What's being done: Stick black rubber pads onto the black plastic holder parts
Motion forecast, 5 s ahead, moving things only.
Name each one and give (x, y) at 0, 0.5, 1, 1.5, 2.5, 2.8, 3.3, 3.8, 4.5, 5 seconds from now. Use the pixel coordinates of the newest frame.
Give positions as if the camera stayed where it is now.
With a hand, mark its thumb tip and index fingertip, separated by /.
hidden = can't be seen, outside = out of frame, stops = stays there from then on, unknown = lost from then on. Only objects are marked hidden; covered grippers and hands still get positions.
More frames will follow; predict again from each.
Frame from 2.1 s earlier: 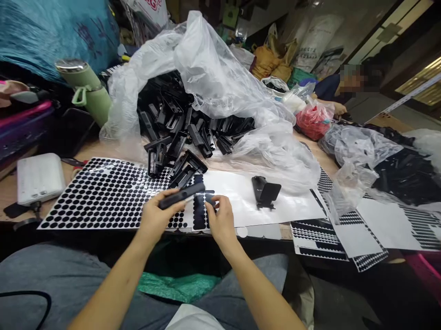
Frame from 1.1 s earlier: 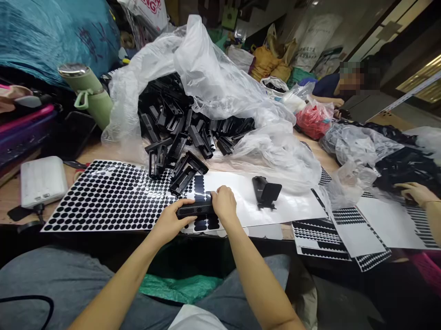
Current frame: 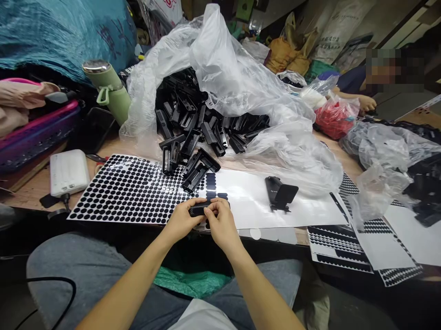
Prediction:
black plastic holder part: (195, 178) (195, 178) (196, 177) (189, 210) (202, 212) (202, 213) (205, 214) (203, 215) (203, 214) (199, 249)
left hand: (205, 214)/(207, 201) (205, 216)/(207, 202) (198, 185)/(198, 184) (188, 198)/(190, 198) (198, 202)/(200, 204) (201, 203)/(202, 206) (201, 203)/(202, 205) (201, 203)/(203, 205) (201, 202)/(201, 204) (198, 172)/(194, 171)
right hand: (209, 209)/(207, 213) (210, 206)/(217, 208) (206, 187)/(204, 188) (204, 198)/(205, 202) (226, 196)/(227, 196) (227, 195)/(225, 196) (225, 208)/(224, 211) (225, 207)/(224, 211) (224, 206)/(225, 208) (212, 235)/(212, 228)

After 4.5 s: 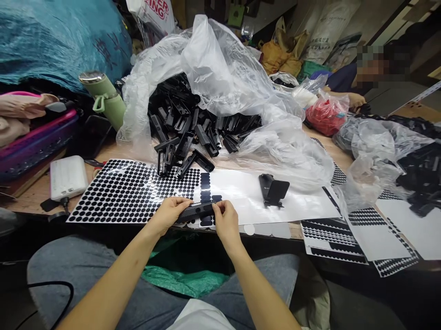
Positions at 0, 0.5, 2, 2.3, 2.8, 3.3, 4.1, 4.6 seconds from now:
black plastic holder part: (196, 212) (189, 244) hidden hidden hidden hidden hidden hidden
black plastic holder part: (186, 165) (187, 163) (190, 205) (197, 205) (198, 210) (197, 211) (196, 210) hidden
left hand: (194, 200)/(195, 203) (191, 172)/(188, 171) (194, 212)/(195, 197) (193, 214)/(195, 199) (194, 218)/(197, 202) (195, 217)/(197, 202) (196, 216)/(197, 202) (193, 150)/(185, 146)
right hand: (216, 203)/(218, 206) (203, 230)/(204, 224) (201, 201)/(199, 205) (215, 194)/(217, 193) (221, 196)/(221, 196) (216, 207)/(218, 212) (216, 206)/(216, 210) (213, 203)/(216, 203)

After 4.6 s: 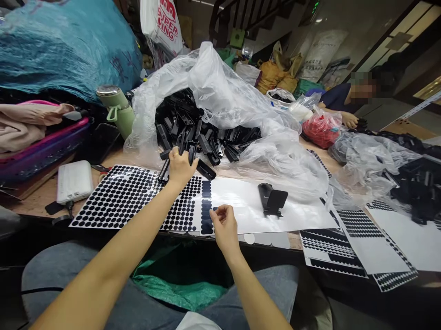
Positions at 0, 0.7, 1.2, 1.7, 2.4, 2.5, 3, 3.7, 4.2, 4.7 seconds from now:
black plastic holder part: (191, 154) (179, 192) (190, 208) (188, 214) (179, 214) (178, 215) (180, 225) (182, 228) (186, 223) (194, 235)
black plastic holder part: (181, 148) (192, 186) (196, 203) (201, 222) (194, 222) (193, 224) (198, 211) (199, 213) (202, 205) (191, 199)
left hand: (196, 158)/(189, 154) (184, 180)/(188, 188) (199, 196)/(201, 203) (189, 204)/(191, 212) (178, 205)/(181, 212) (178, 204)/(181, 212) (187, 210)/(188, 219) (190, 213)/(188, 223) (191, 210)/(193, 217) (181, 195)/(186, 198)
right hand: (214, 210)/(217, 210) (207, 190)/(205, 192) (205, 202)/(202, 206) (219, 184)/(223, 184) (220, 209)/(219, 209) (221, 209)/(219, 212) (206, 214)/(208, 219) (207, 217)/(208, 222) (201, 215)/(212, 207) (220, 234)/(224, 228)

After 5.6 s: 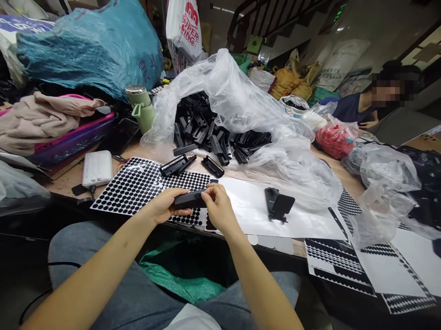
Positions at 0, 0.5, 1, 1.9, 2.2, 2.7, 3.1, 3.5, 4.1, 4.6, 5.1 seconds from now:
black plastic holder part: (191, 200) (194, 204) (199, 204) (201, 210) (202, 212) (203, 215) hidden hidden hidden hidden hidden
black plastic holder part: (173, 165) (173, 165) (173, 165) (173, 165) (173, 165) (173, 165) (173, 165) (177, 164) (192, 184) (207, 194) (208, 200)
black plastic holder part: (185, 165) (185, 165) (185, 165) (185, 165) (185, 165) (185, 165) (185, 165) (187, 164) (197, 178) (211, 188) (214, 192)
left hand: (188, 191)/(189, 193) (196, 195)/(195, 199) (196, 196)/(194, 199) (198, 199)/(196, 204) (200, 202)/(197, 206) (201, 203)/(198, 208) (212, 271)/(218, 257) (187, 171)/(179, 164) (191, 179)/(194, 177) (208, 194)/(211, 184) (209, 195)/(211, 188)
right hand: (207, 194)/(206, 197) (206, 199)/(205, 204) (228, 212)/(229, 212) (224, 206)/(224, 209) (225, 209)/(224, 213) (224, 210)/(224, 215) (243, 212)/(249, 216) (221, 206)/(223, 211) (216, 187)/(214, 190) (223, 189)/(221, 193) (228, 194)/(229, 194)

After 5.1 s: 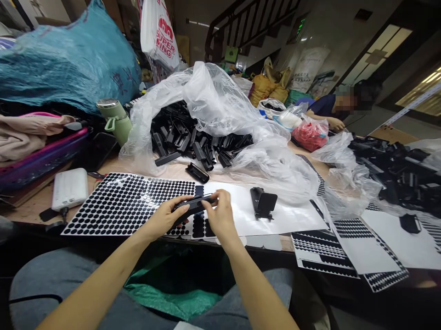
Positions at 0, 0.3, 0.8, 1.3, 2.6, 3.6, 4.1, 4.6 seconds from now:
black plastic holder part: (189, 209) (192, 204) (191, 214) (192, 218) (186, 216) (176, 195) stops
black plastic holder part: (195, 201) (184, 213) (195, 206) (193, 211) (180, 224) (151, 218) (169, 224) (187, 219)
left hand: (190, 205)/(193, 196) (187, 203)/(192, 195) (183, 214)/(191, 203) (183, 220)/(193, 208) (178, 216)/(186, 206) (158, 206)/(162, 211) (179, 212)/(181, 218) (190, 210)/(192, 217)
right hand: (209, 201)/(211, 200) (212, 222)/(214, 221) (217, 209)/(218, 213) (215, 212)/(217, 218) (213, 205)/(213, 209) (189, 194)/(189, 197) (184, 215)/(183, 220) (215, 226)/(218, 224)

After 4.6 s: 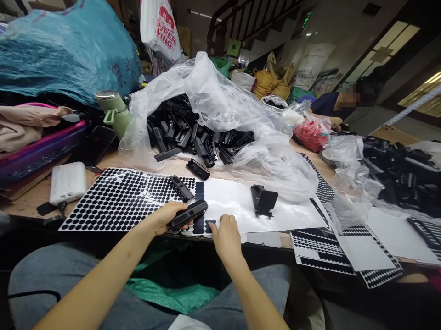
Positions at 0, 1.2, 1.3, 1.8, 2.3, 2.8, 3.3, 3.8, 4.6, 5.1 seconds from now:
black plastic holder part: (181, 188) (181, 188) (181, 188) (181, 188) (181, 188) (181, 189) (185, 233) hidden hidden hidden
black plastic holder part: (189, 214) (193, 224) (193, 224) (195, 225) (196, 227) (193, 258) hidden hidden hidden hidden
black plastic holder part: (198, 170) (198, 170) (198, 170) (198, 170) (198, 170) (198, 170) (198, 170) (185, 166) (180, 212) (197, 207)
left hand: (191, 205)/(193, 213) (201, 212)/(201, 219) (202, 212)/(201, 219) (204, 214)/(202, 220) (206, 216)/(203, 222) (196, 251)/(195, 261) (179, 168)/(183, 165) (185, 167)/(187, 167) (185, 200)/(188, 207) (194, 203)/(197, 207)
right hand: (215, 222)/(218, 220) (198, 223)/(199, 227) (198, 223)/(197, 227) (200, 224)/(199, 230) (201, 226)/(199, 231) (183, 194)/(191, 189) (192, 247)/(200, 242) (189, 195)/(189, 194) (193, 205)/(192, 209) (214, 226)/(217, 226)

